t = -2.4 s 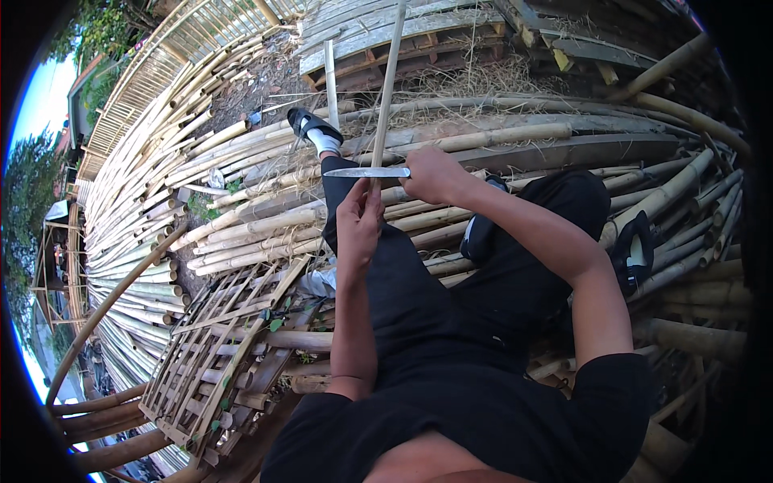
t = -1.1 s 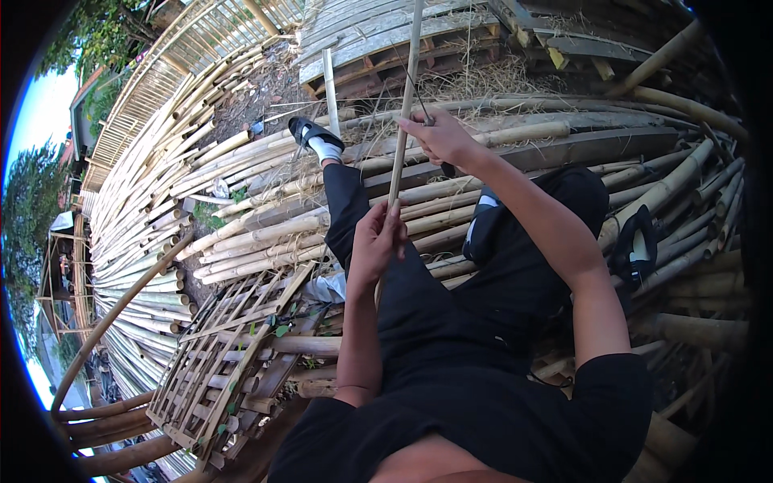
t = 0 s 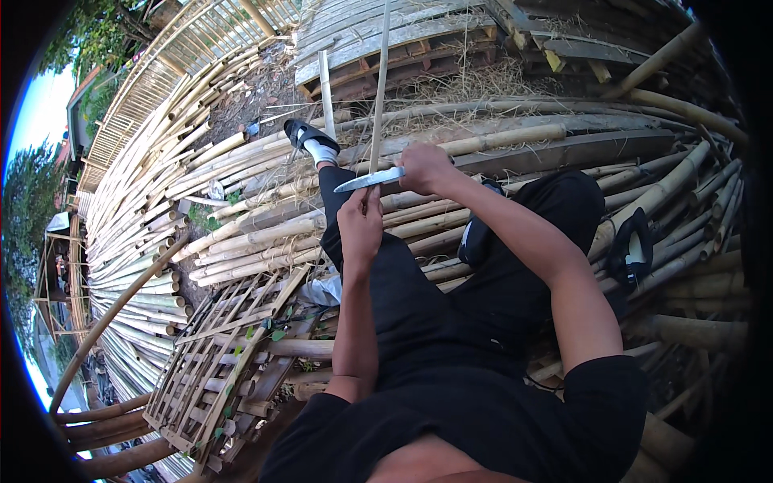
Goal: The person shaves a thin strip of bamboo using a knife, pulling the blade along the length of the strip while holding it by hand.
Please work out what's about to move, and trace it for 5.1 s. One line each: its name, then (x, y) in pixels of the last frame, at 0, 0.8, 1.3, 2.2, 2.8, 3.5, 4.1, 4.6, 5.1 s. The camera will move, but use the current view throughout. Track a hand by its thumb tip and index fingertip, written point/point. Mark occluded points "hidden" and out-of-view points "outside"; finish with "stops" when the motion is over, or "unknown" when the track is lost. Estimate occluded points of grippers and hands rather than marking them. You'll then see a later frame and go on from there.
long thin bamboo strip: (377, 135) (375, 145) (371, 175) (376, 161) (375, 142) (353, 211) (372, 211) (375, 208) (372, 223)
knife with a dark handle: (384, 176) (375, 193) (452, 86) (400, 131) (384, 176) (383, 158) (440, 116) (380, 176) (433, 106)
left hand: (377, 189)/(381, 192) (372, 200)/(373, 198) (368, 228)/(372, 225) (379, 203)/(390, 210) (373, 189)/(376, 197) (358, 227)/(364, 226) (371, 241)/(373, 232) (372, 228)/(369, 217) (373, 249)/(379, 244)
right hand: (404, 177)/(411, 172) (398, 200)/(405, 195) (455, 108)/(461, 114) (385, 143)/(399, 163) (404, 183)/(411, 179) (398, 168)/(411, 167) (444, 133)/(450, 136) (404, 183)/(410, 179) (412, 107)/(414, 129)

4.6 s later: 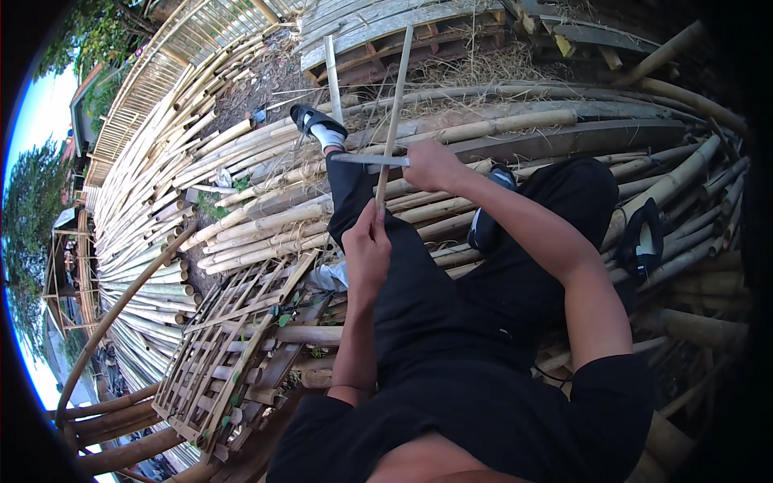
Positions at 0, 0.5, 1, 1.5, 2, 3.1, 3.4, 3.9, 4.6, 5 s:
long thin bamboo strip: (382, 193) (379, 208) (393, 182) (385, 144) (392, 146) (379, 153) (387, 130) (370, 168) (389, 176) (390, 171)
knife with a dark handle: (386, 161) (440, 89) (428, 94) (419, 98) (402, 133) (395, 128) (394, 139) (430, 82) (403, 136) (413, 119)
left hand: (378, 213)/(375, 203) (380, 236)/(386, 230) (397, 206)/(403, 206) (391, 159)/(395, 153) (397, 158)/(399, 157) (383, 167)/(388, 164) (389, 162)/(385, 152) (378, 189)/(377, 179) (389, 199)/(386, 189) (396, 192)/(403, 183)
right hand: (411, 167)/(418, 164) (418, 90)/(421, 113) (400, 102)/(401, 116) (409, 108)/(430, 125) (409, 140)/(429, 143) (408, 134)/(423, 137) (417, 147)/(426, 147) (439, 101)/(451, 110) (425, 135)/(434, 139) (433, 130)/(440, 129)

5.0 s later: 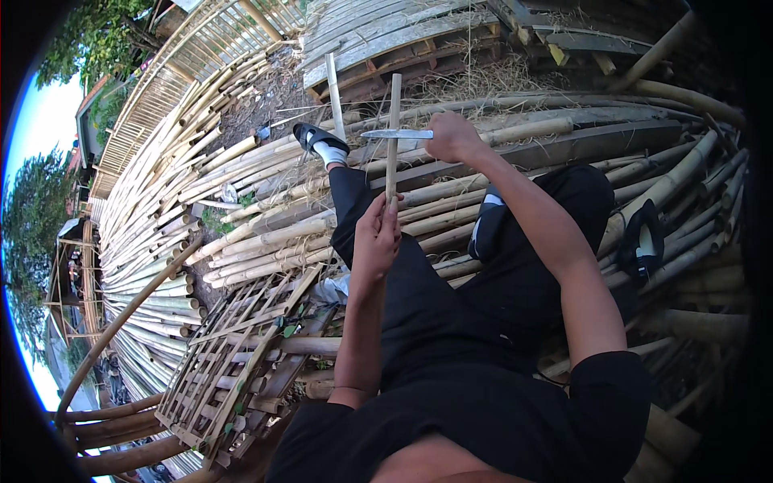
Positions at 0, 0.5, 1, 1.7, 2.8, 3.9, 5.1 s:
long thin bamboo strip: (391, 184) (382, 194) (387, 202) (399, 192) (375, 200) (409, 181) (360, 180)
knife with a dark handle: (413, 134) (424, 104) (463, 69) (422, 128) (478, 92) (467, 74) (409, 105)
left hand: (397, 203)/(403, 195) (387, 217)/(397, 207) (388, 227)/(393, 217) (401, 205)/(403, 200) (382, 224)/(385, 210) (405, 247)/(413, 240) (344, 207)/(335, 200)
right hand: (432, 143)/(439, 143) (439, 118)/(449, 125) (469, 94)/(476, 100) (445, 133)/(448, 127) (459, 89)/(472, 105) (443, 66)/(428, 83) (407, 130)/(421, 112)

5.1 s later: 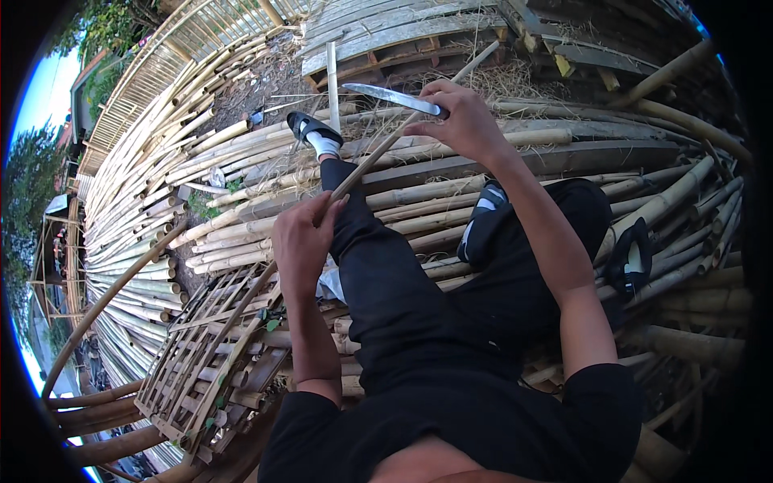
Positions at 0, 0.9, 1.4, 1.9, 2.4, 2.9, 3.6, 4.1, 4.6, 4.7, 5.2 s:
long thin bamboo strip: (356, 176) (408, 144) (383, 133) (377, 115) (386, 115) (396, 105) (375, 121) (304, 125) (382, 106) (397, 105) (400, 104)
knife with a dark handle: (413, 103) (451, 85) (401, 125) (384, 174) (385, 174) (388, 176) (448, 95) (436, 94) (429, 138) (414, 153) (400, 169)
left hand: (337, 203)/(328, 195) (413, 201)/(412, 195) (390, 192)/(391, 199) (390, 190)/(382, 196) (391, 192)/(384, 192) (389, 200)/(384, 197) (378, 220)/(372, 219) (340, 196)/(336, 202) (383, 178)/(388, 181) (390, 178)/(394, 182) (402, 184)/(395, 178)
right hand: (409, 128)/(425, 111) (410, 99)/(406, 111) (394, 146)/(416, 160) (400, 183)/(415, 178) (409, 184)/(415, 179) (410, 176)/(415, 168) (454, 123)/(462, 122) (434, 114)/(451, 127) (432, 150)/(445, 157) (422, 159)/(434, 163) (416, 173)/(425, 175)

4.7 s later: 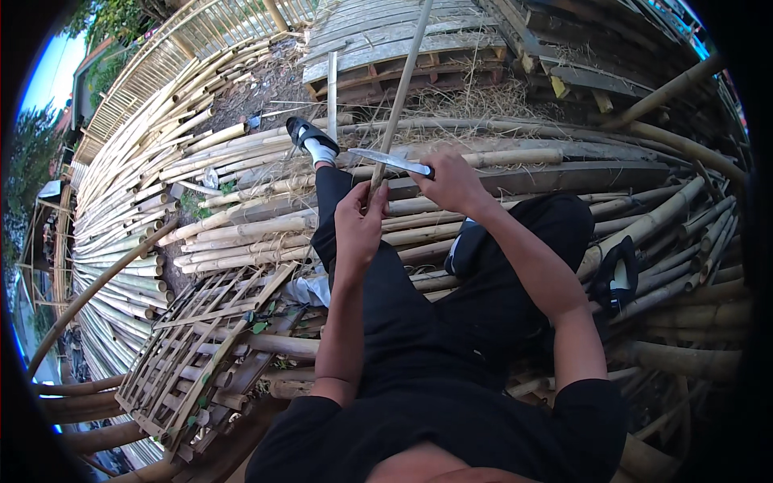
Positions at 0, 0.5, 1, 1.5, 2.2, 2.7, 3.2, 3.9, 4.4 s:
long thin bamboo strip: (395, 118) (398, 118) (398, 117) (375, 138) (389, 121) (397, 125) (401, 132) (370, 155) (418, 137)
knife with a dark handle: (408, 165) (393, 181) (394, 178) (446, 127) (409, 146) (401, 167) (401, 179) (433, 148) (435, 140)
left hand: (384, 188)/(388, 192) (395, 194)/(389, 189) (391, 210)/(387, 206) (368, 240)/(359, 241) (371, 196)/(380, 203) (380, 196)/(383, 205) (381, 197)/(385, 213) (363, 225)/(369, 238) (396, 224)/(399, 229)
right hand: (416, 172)/(427, 176) (409, 185)/(418, 188) (409, 181)/(414, 178) (442, 145)/(453, 157) (407, 157)/(420, 165) (412, 175)/(422, 179) (413, 178)/(423, 182) (418, 146)/(427, 170) (404, 154)/(404, 169)

